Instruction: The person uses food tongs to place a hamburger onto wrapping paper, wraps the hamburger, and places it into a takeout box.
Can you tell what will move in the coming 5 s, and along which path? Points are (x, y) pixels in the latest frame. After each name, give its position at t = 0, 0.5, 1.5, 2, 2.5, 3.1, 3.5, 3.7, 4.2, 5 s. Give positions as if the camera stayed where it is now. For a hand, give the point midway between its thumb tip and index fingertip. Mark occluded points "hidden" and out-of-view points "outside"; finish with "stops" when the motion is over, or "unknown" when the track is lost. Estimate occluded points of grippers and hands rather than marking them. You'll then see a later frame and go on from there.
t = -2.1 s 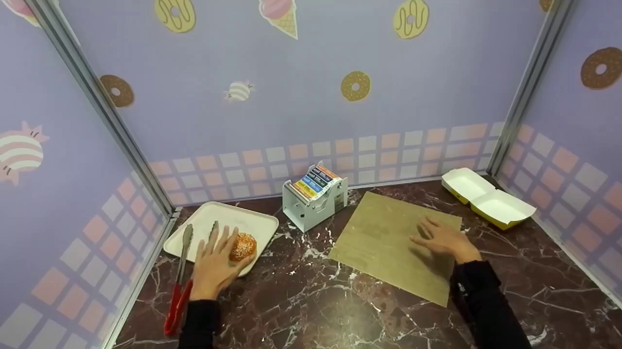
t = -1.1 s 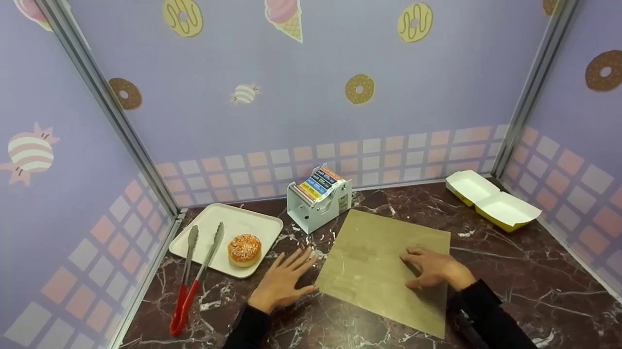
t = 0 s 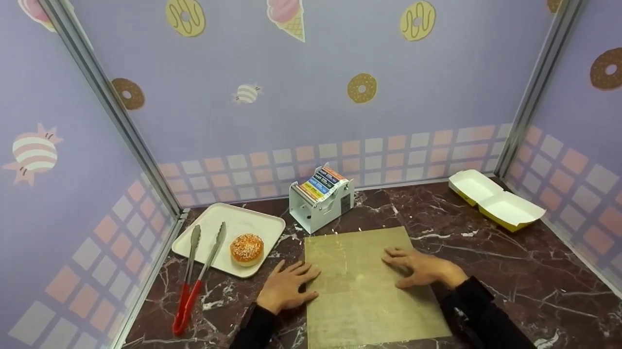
red-handled metal tongs: (196, 276) (196, 276) (196, 276) (196, 276) (198, 268) (198, 268) (194, 242) (227, 229) (312, 244) (330, 247)
left hand: (316, 279) (311, 275) (312, 275) (285, 243) (192, 259) (194, 270) (198, 240) (231, 226) (313, 241) (331, 248)
right hand: (385, 268) (393, 258) (397, 257) (400, 250) (401, 249) (401, 251) (401, 250) (402, 250) (384, 236) (342, 265)

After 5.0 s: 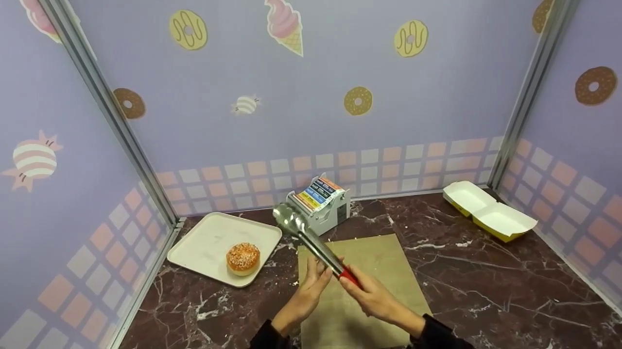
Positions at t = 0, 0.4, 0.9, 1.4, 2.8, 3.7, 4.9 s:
red-handled metal tongs: (327, 255) (345, 236) (326, 247) (334, 244) (288, 256) (294, 256) (400, 271)
sesame bun hamburger: (243, 259) (243, 259) (243, 259) (243, 259) (243, 259) (252, 253) (353, 262)
left hand: (327, 256) (322, 303) (320, 314) (317, 313) (314, 325) stops
right hand: (338, 274) (354, 248) (333, 247) (339, 246) (286, 254) (297, 255) (409, 273)

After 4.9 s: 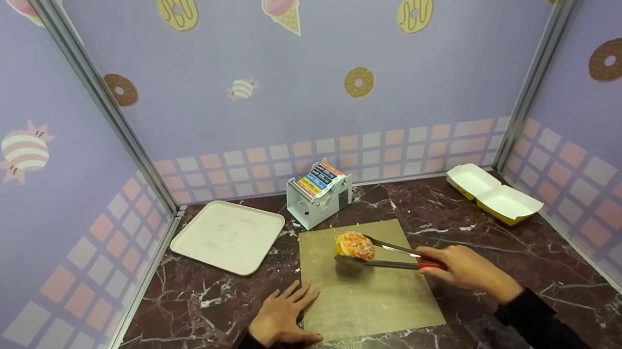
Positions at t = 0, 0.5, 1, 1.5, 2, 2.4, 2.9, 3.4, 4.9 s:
red-handled metal tongs: (402, 257) (408, 267) (410, 264) (414, 206) (444, 192) (390, 231) (375, 255) (242, 212) hidden
sesame bun hamburger: (355, 248) (363, 263) stops
right hand: (412, 259) (420, 267) (420, 264) (425, 220) (418, 199) (364, 245) (346, 266) (387, 214) (401, 248)

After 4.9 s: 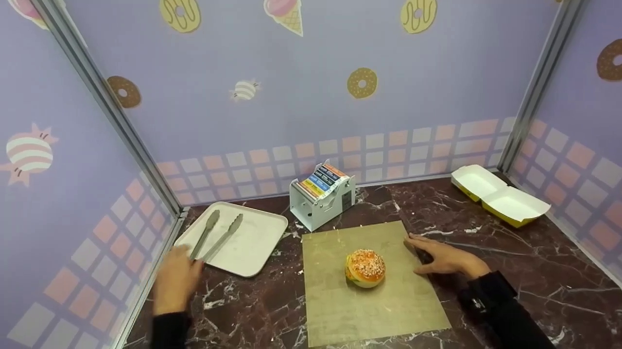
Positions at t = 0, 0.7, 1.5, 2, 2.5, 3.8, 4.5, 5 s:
brown wrapping paper: (366, 292) (366, 290) (371, 291) (374, 291) (377, 292) (381, 291) (370, 278) (364, 278)
right hand: (405, 250) (404, 252) (405, 250) (404, 251) (408, 256) (406, 267) (386, 257) (369, 253)

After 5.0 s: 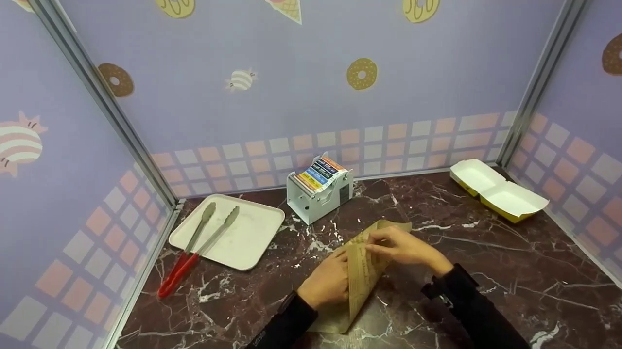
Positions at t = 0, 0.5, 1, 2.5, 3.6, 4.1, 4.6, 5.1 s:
left hand: (363, 270) (357, 274) (353, 267) (346, 248) (359, 265) unknown
right hand: (366, 248) (368, 244) (359, 240) (350, 238) (349, 242) (361, 241) (366, 243) (359, 239)

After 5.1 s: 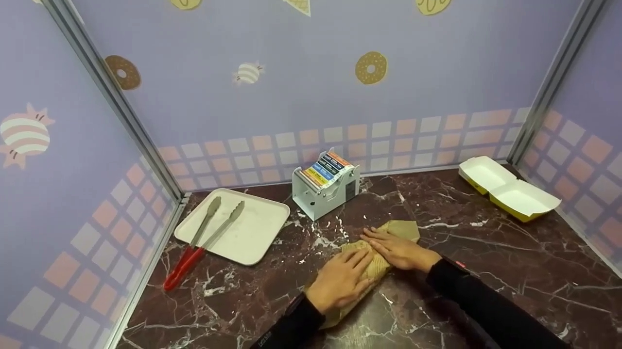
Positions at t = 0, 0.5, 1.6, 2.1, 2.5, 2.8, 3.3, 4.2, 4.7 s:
brown wrapping paper: (374, 268) (375, 267) (374, 266) (376, 265) (365, 275) (363, 278) (360, 281) (356, 285) (355, 286)
right hand: (364, 235) (373, 232) (402, 232) (384, 233) (372, 251) (370, 249) (365, 249) (354, 247) (352, 247)

